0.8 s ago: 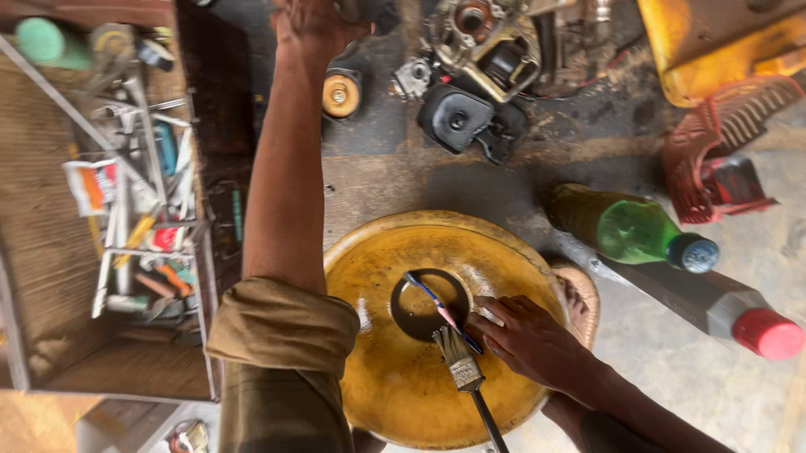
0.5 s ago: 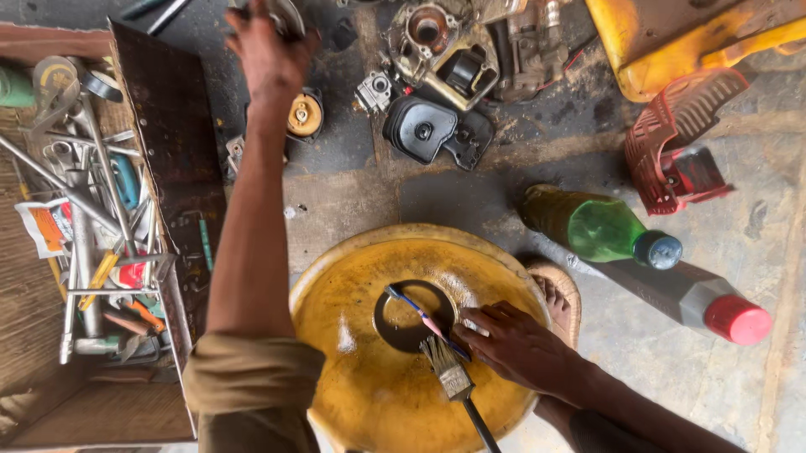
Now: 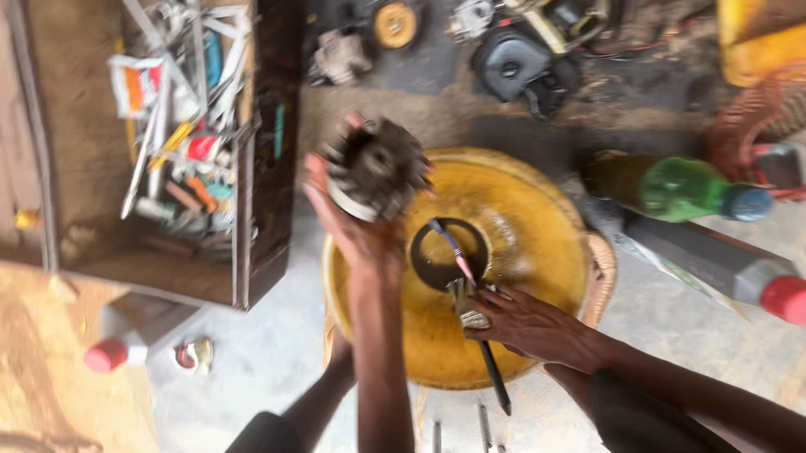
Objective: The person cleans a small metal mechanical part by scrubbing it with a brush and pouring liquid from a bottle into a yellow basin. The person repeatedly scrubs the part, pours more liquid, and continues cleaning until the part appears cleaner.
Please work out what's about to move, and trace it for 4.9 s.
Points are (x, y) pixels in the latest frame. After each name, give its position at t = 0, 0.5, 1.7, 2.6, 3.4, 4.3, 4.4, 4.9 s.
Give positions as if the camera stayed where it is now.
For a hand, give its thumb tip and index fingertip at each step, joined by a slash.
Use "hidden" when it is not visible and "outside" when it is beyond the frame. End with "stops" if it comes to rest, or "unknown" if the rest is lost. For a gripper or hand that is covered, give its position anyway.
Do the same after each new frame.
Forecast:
finned metal flywheel: (375, 167) (373, 247) (425, 256) (392, 259) (401, 271) (414, 269) (418, 260) (424, 269)
paintbrush with dark red-tipped handle: (481, 337) (450, 331) (433, 304) (504, 338) (437, 299) (438, 302) (453, 327) (452, 305)
left hand: (289, 170)/(339, 123) (321, 248)/(354, 216) (388, 260)/(411, 238) (354, 258)/(378, 233) (372, 264)/(390, 233) (388, 264)/(404, 240) (389, 258)/(404, 236) (396, 266)/(414, 245)
right hand: (500, 338)/(464, 328) (452, 317)/(426, 307) (420, 294)/(405, 283) (498, 329)/(468, 302) (425, 281)/(407, 267) (443, 295)/(420, 274) (448, 304)/(422, 282) (453, 289)/(432, 276)

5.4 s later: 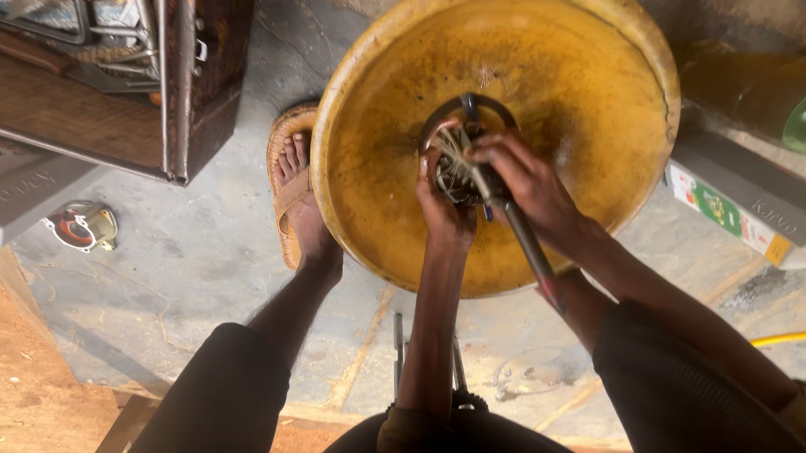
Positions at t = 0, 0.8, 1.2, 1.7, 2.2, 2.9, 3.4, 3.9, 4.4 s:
finned metal flywheel: (460, 166) (459, 160) (455, 158) (438, 163) (438, 180) (426, 179) (441, 158) (492, 122) (497, 118)
paintbrush with dark red-tipped handle: (506, 211) (514, 222) (511, 214) (509, 253) (496, 264) stops
tiny metal washer: hidden hidden hidden hidden hidden (523, 165) (388, 200) (221, 104) (222, 88)
left hand: (427, 146)/(448, 126) (424, 147)/(448, 129) (424, 142)/(443, 120) (387, 142)/(422, 111) (390, 151)/(427, 129) (380, 147)/(412, 140) (399, 137)/(427, 116) (399, 127)/(391, 105) (369, 122)/(354, 96)
right hand: (491, 186)/(469, 166) (490, 184)/(468, 169) (492, 193)/(469, 172) (509, 233)/(474, 211) (498, 188)/(496, 156) (530, 161)/(524, 150) (415, 226)/(400, 209) (230, 114)/(220, 100) (227, 97)/(223, 78)

